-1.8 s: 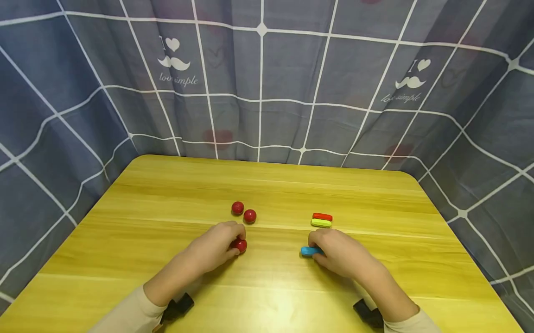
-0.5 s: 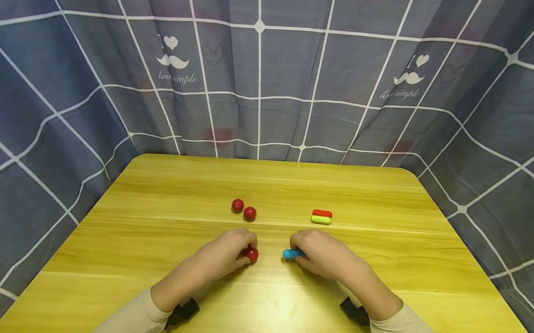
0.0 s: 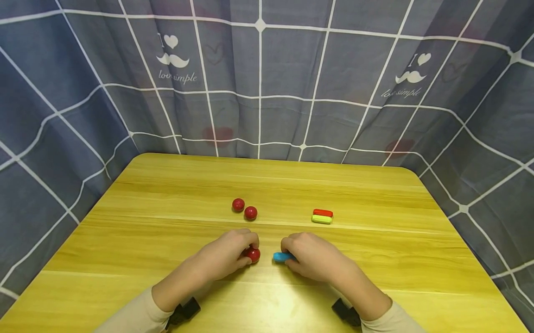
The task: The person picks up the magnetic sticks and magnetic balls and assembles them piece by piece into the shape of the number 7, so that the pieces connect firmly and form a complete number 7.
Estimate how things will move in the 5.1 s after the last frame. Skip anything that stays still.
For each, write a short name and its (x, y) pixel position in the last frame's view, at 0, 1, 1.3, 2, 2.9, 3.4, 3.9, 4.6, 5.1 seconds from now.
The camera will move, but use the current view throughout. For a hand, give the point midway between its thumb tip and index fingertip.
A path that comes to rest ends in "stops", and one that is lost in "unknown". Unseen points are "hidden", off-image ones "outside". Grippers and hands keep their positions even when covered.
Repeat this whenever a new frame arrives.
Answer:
blue magnetic stick: (284, 256) (269, 256) stops
red magnetic ball: (250, 213) (250, 213) (250, 213) (250, 213) (250, 213) (250, 213) (259, 219) (279, 234) (290, 250)
right hand: (284, 263) (272, 263) (276, 262) (280, 244) (266, 222) (251, 213) (255, 223) (275, 238) (287, 255)

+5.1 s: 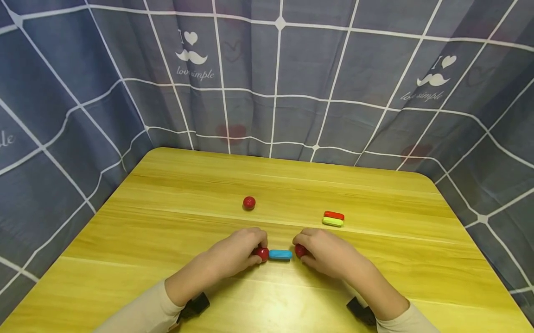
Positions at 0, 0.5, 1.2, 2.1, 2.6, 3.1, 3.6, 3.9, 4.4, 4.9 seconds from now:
yellow-green magnetic stick: (333, 221) (333, 221) (333, 221) (328, 222) (331, 227) (331, 234) (327, 246) (323, 252) (317, 258) (309, 274)
right hand: (298, 256) (296, 262) (294, 261) (329, 226) (332, 230) (333, 240) (330, 252) (326, 259) (320, 265) (310, 278)

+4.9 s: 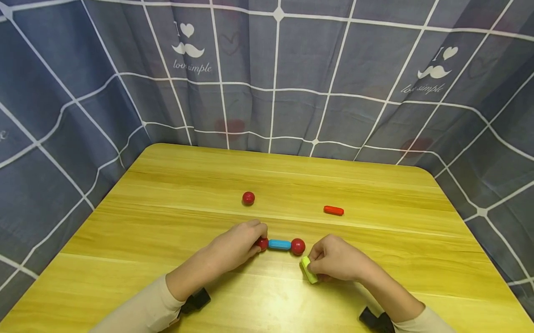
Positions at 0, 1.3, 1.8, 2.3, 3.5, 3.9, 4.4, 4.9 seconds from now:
yellow-green magnetic stick: (309, 269) (297, 267) stops
red magnetic stick: (334, 210) (334, 210) (334, 210) (334, 211) (333, 216) (334, 220) (335, 232) (333, 249)
right hand: (309, 273) (299, 272) (314, 247) (333, 214) (332, 219) (332, 223) (332, 236) (328, 252)

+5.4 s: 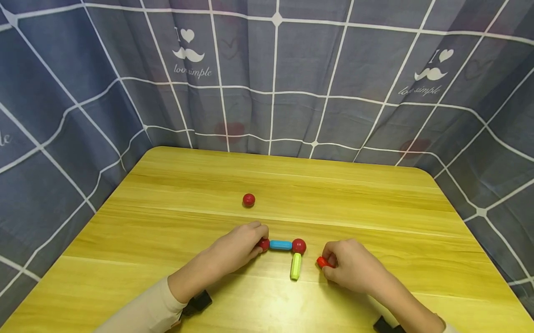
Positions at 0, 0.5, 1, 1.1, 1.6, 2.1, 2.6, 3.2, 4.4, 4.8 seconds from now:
red magnetic stick: (325, 264) (320, 274) (313, 293) (310, 296) (298, 299) (296, 298) (292, 296) (287, 294) (289, 294) (282, 283)
left hand: (262, 250) (262, 249) (262, 250) (262, 250) (262, 249) (262, 249) (262, 250) (262, 248) (279, 302) (270, 296)
right hand: (323, 270) (319, 281) (312, 301) (311, 306) (300, 309) (297, 308) (290, 304) (283, 290) (292, 276) (292, 276)

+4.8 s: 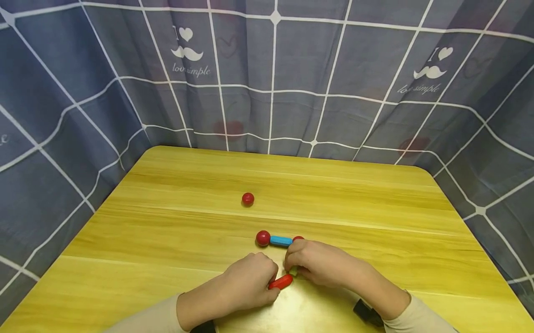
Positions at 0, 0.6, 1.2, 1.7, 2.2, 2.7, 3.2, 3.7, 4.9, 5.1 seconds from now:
red magnetic ball: (263, 239) (267, 233) (268, 235) (270, 238) (272, 236) (272, 237) (272, 237) (272, 237) (272, 226) (272, 226)
blue magnetic stick: (281, 241) (284, 239) (285, 239) (289, 239) (290, 237) (290, 237) (290, 237) (290, 237) (290, 229) (289, 228)
red magnetic ball: (299, 240) (301, 240) (303, 240) (306, 237) (307, 235) (307, 236) (307, 236) (307, 236) (306, 231) (307, 230)
yellow-green magnetic stick: (294, 270) (292, 268) (295, 269) (304, 267) (306, 263) (307, 264) hidden hidden hidden hidden
red magnetic stick: (281, 282) (284, 284) (290, 287) (302, 285) (304, 281) (306, 282) (306, 283) (303, 283) (297, 272) (297, 272)
red magnetic ball: (248, 199) (248, 199) (248, 199) (248, 199) (248, 199) (250, 199) (249, 206) (245, 223) (281, 281) (283, 281)
left hand: (269, 295) (274, 301) (274, 287) (260, 245) (251, 228) (247, 198) (247, 208) (243, 226) (277, 284) (281, 286)
right hand: (291, 275) (289, 275) (293, 273) (299, 272) (302, 267) (303, 267) (300, 278) (298, 280) (294, 273) (295, 274)

